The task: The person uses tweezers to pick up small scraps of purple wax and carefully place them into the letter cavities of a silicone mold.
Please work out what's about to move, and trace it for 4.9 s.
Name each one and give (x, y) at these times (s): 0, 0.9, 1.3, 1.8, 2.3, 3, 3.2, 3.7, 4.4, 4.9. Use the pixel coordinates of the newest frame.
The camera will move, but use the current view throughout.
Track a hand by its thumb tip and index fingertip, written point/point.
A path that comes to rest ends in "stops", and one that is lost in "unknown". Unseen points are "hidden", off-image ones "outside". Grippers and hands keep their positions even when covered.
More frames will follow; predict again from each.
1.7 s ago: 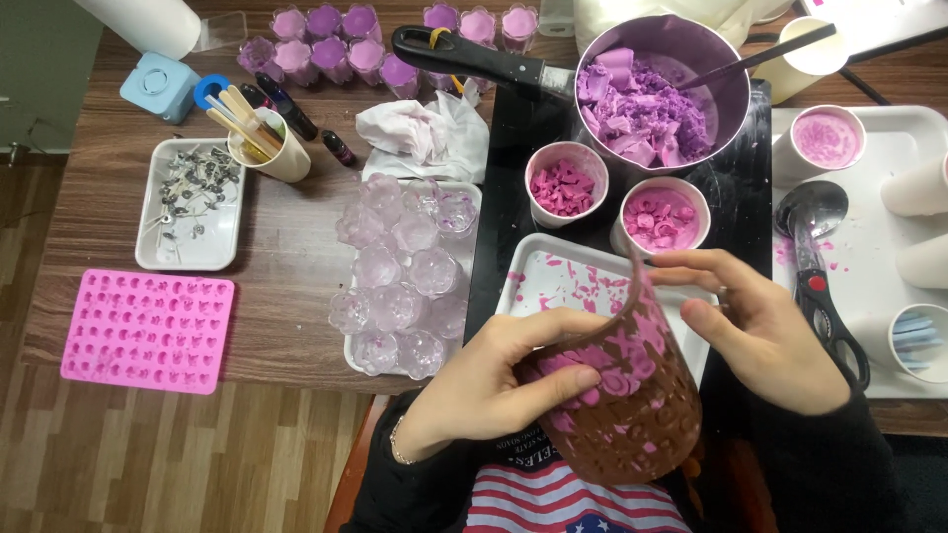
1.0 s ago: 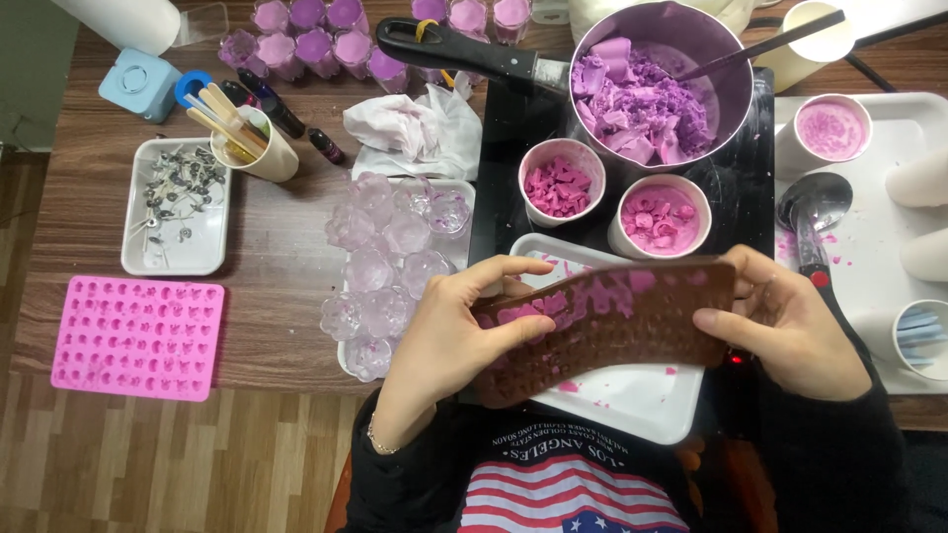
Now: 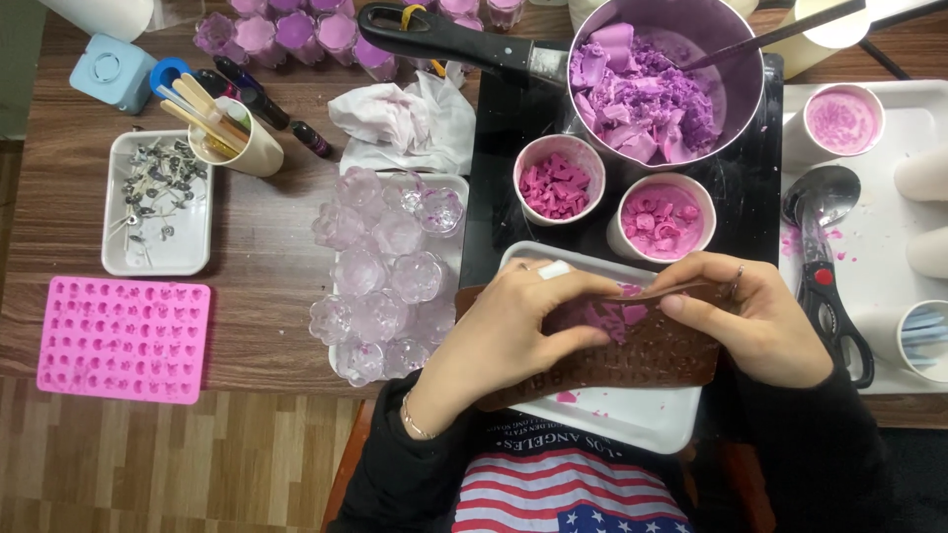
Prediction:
brown silicone letter mold: (604, 343) (576, 347) (572, 351) (569, 352) (566, 353) (570, 347) (568, 343) (566, 348) (576, 354) (571, 358)
metal tweezers: hidden hidden (666, 356) (649, 353) (652, 356) (710, 285) (644, 229) (612, 227) (697, 339) (683, 342)
small pink wax letter: hidden (606, 314) (603, 314) (600, 316) (601, 312) (622, 263) (586, 205) hidden hidden hidden
left hand: (609, 340)/(619, 290) (590, 327)/(586, 267) (589, 330)/(580, 252) (588, 329)/(583, 257) (586, 329)/(585, 262) (573, 319)/(581, 265) (565, 313)/(568, 259) (559, 306)/(558, 266) (603, 316)/(599, 285) (611, 327)/(607, 291)
right hand: (669, 304)/(653, 292) (629, 330)/(632, 306) (607, 330)/(611, 297) (601, 329)/(610, 295) (607, 327)/(617, 297) (625, 279)/(632, 244) (589, 224)/(600, 193) (582, 220)/(577, 185) (649, 307)/(637, 285) (629, 321)/(631, 290)

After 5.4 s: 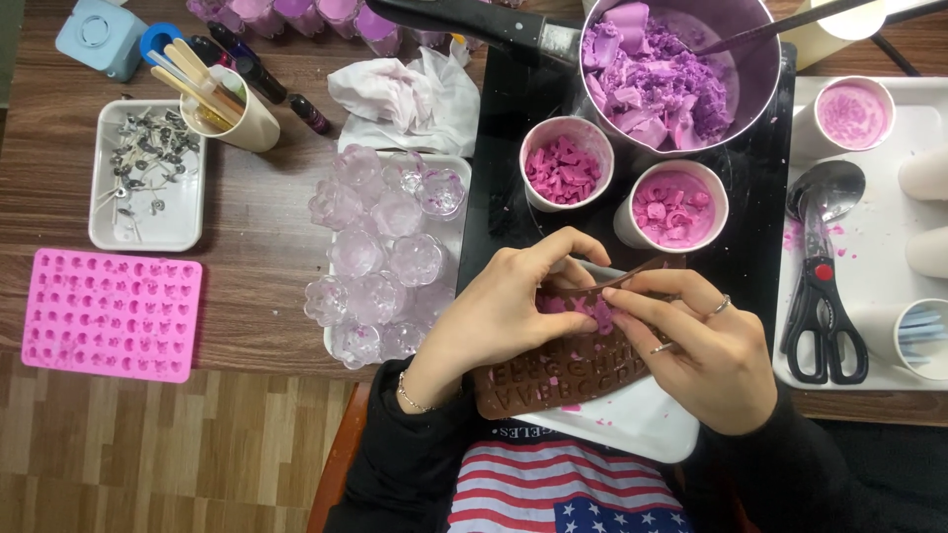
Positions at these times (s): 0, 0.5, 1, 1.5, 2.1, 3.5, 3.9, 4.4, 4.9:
brown silicone letter mold: (570, 349) (567, 348) (569, 346) (571, 347) (573, 346) (572, 326) stops
metal tweezers: (661, 348) (653, 345) (651, 343) (641, 347) (637, 346) (641, 342) (687, 345) (683, 321) (673, 322)
small pink wax letter: (601, 314) (597, 315) (599, 318) (597, 320) (594, 317) (586, 329) (584, 337) (576, 336) (581, 345)
left hand: (591, 324)/(600, 261) (591, 323)/(584, 240) (582, 310)/(587, 234) (581, 310)/(577, 230) (581, 303)/(572, 229) (587, 346)/(587, 316) (574, 346)/(578, 326) (567, 342)/(572, 301) (575, 350)/(579, 310)
right hand: (616, 320)/(613, 295) (608, 326)/(606, 290) (613, 320)/(607, 288) (608, 324)/(596, 293) (606, 328)/(603, 300) (597, 340)/(599, 322) (621, 335)/(617, 317) (726, 301)/(654, 312) (704, 299)/(660, 312)

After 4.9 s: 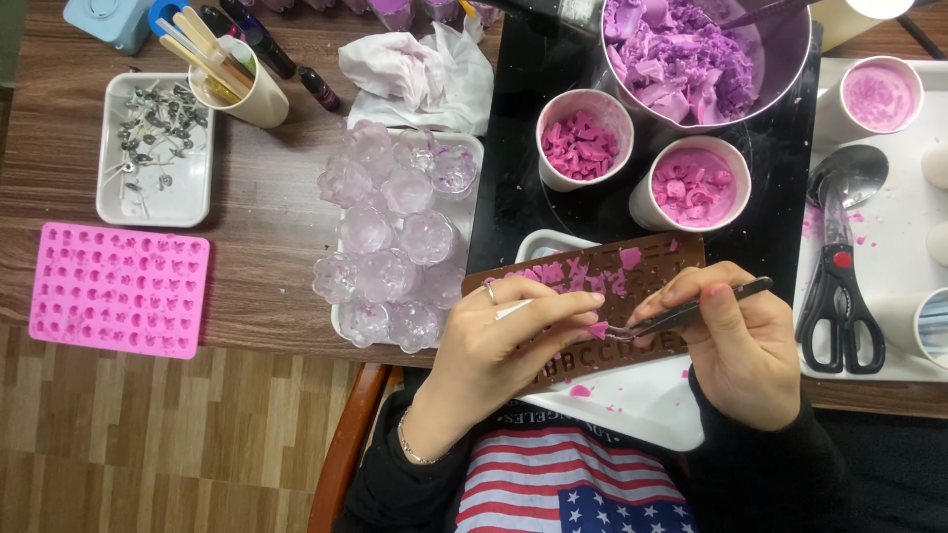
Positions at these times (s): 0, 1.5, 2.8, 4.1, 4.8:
brown silicone letter mold: (588, 309) (588, 309) (588, 309) (606, 304) (604, 303)
metal tweezers: (689, 309) (704, 327) (675, 316) (670, 142) (620, 179)
left hand: (590, 334)/(596, 293) (593, 339)/(603, 292) (597, 333)/(597, 282) (591, 318)/(587, 275) (561, 290)/(555, 251)
right hand: (722, 286)/(676, 299) (726, 310)/(688, 321) (635, 326)/(620, 314) (623, 162)/(630, 151) (618, 190)/(599, 161)

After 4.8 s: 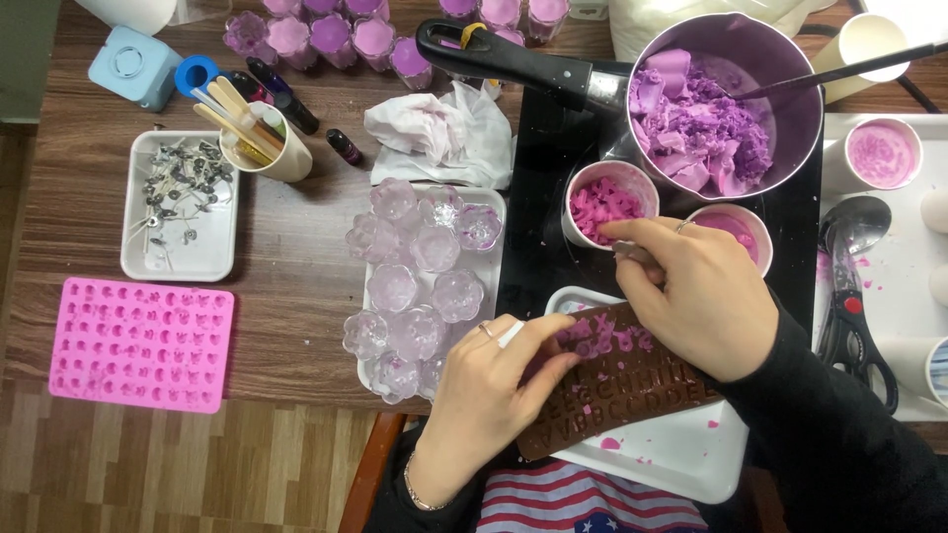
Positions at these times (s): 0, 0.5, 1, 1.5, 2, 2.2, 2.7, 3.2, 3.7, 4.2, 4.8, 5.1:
brown silicone letter mold: (616, 376) (594, 389) (590, 389) (592, 394) (594, 395) (595, 395) (593, 393) (592, 396) (591, 396) (591, 392) (592, 405) (609, 401)
metal tweezers: (628, 250) (649, 326) (605, 347) (618, 338) (637, 335) (636, 334) (639, 333) (646, 351) (642, 357) (664, 348) (690, 348) (685, 361)
pink wax letter with ragged edges: hidden hidden hidden hidden hidden hidden hidden (591, 360) (590, 355) (593, 353) (608, 365) (610, 394)
left hand: (574, 360)/(568, 323) (550, 356)/(542, 313) (550, 369)/(540, 318) (577, 369)/(572, 321) (576, 376)/(580, 315) (575, 377)/(574, 309) (571, 373)/(564, 318) (571, 373)/(557, 307) (569, 368)/(554, 310) (564, 362)/(549, 312) (603, 410)/(612, 347) (611, 424)/(619, 368)
right hand: (627, 261)/(607, 231) (623, 328)/(610, 294) (595, 352)/(573, 313) (601, 345)/(599, 331) (604, 350)/(591, 332) (602, 348)/(590, 333) (601, 347)/(592, 337) (607, 353)/(588, 333) (582, 376)/(583, 333) (609, 355)/(601, 329) (627, 358)/(622, 327) (622, 372)/(627, 326)

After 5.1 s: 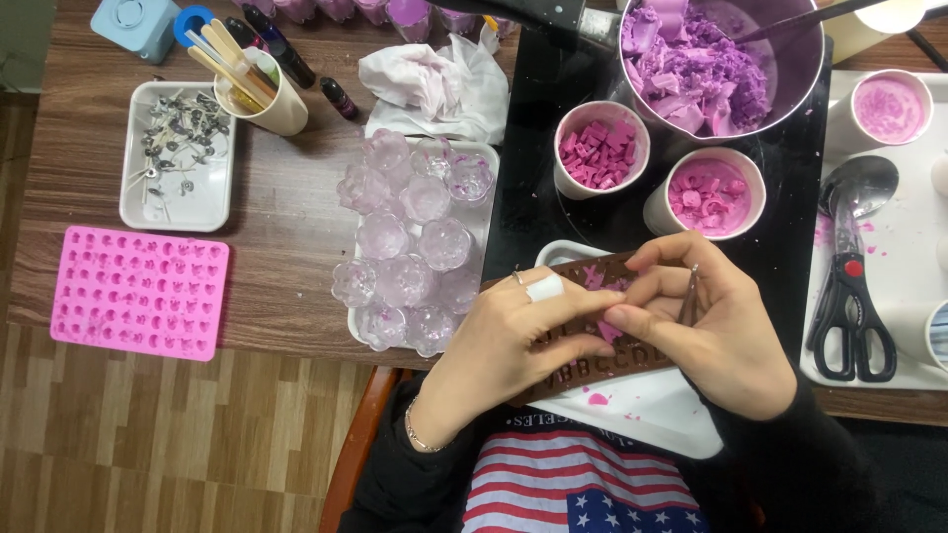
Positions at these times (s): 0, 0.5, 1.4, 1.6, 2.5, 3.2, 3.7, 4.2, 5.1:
metal tweezers: (689, 298) (686, 316) (705, 318) (716, 304) (695, 317) (699, 328) (717, 335) (710, 329) (727, 334)
pink wax letter with ragged edges: (610, 329) (618, 360) (607, 340) (608, 341) (603, 346) (611, 357) (614, 363) (618, 362) (621, 355)
left hand: (610, 353)/(619, 295) (625, 378)/(621, 330) (621, 367)/(605, 316) (619, 367)/(603, 317) (608, 368)/(602, 328) (616, 378)/(615, 336) (612, 384)/(614, 342) (615, 379)/(618, 341) (614, 369)/(625, 340)
right hand: (624, 310)/(631, 266) (613, 334)/(643, 280) (649, 324)/(646, 297) (740, 284)/(682, 288) (671, 337)/(673, 303) (670, 347)/(676, 313) (687, 355)/(700, 318) (679, 348)/(692, 312) (693, 353)/(711, 320)

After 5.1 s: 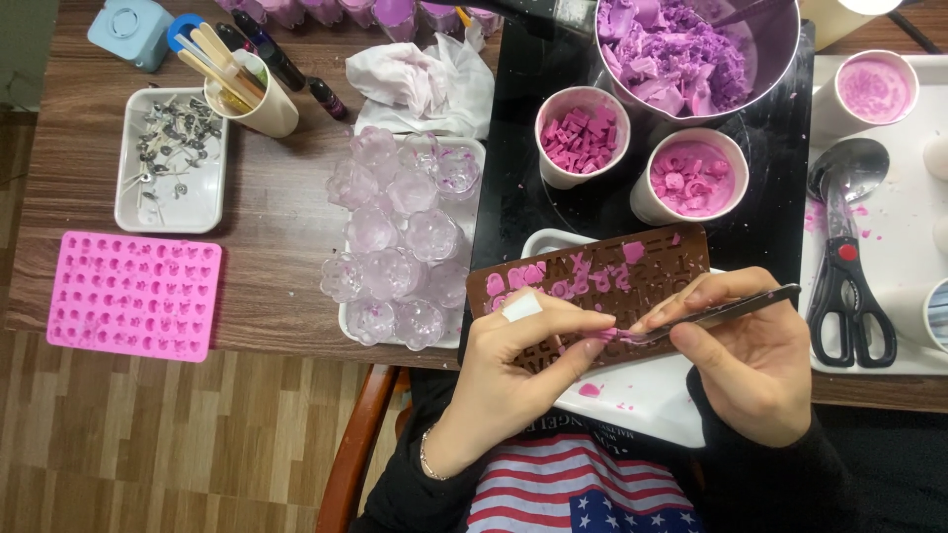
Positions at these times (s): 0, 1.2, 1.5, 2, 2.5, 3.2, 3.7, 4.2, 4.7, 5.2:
metal tweezers: (711, 314) (697, 307) (697, 309) (695, 305) (684, 317) (684, 317) (685, 306) (693, 294) (691, 267) (685, 259)
pink wax letter with ragged edges: (604, 335) (598, 337) (600, 343) (592, 335) (590, 317) (602, 330) (597, 327) (590, 316) (573, 171) hidden
left hand: (598, 349)/(608, 319) (593, 350)/(571, 317) (593, 356)/(571, 323) (587, 347)/(578, 311) (586, 329)/(566, 286) (597, 339)/(571, 294) (589, 337)/(558, 287) (585, 327)/(559, 287) (564, 179)/(561, 168) (561, 169)/(562, 133)
right hand: (679, 334)/(694, 300) (666, 329)/(674, 294) (666, 329)/(671, 296) (668, 327)/(673, 291) (649, 341)/(656, 298) (649, 347)/(653, 300) (654, 337)/(659, 293) (667, 319)/(677, 275) (662, 292)/(670, 250) (657, 283)/(666, 244)

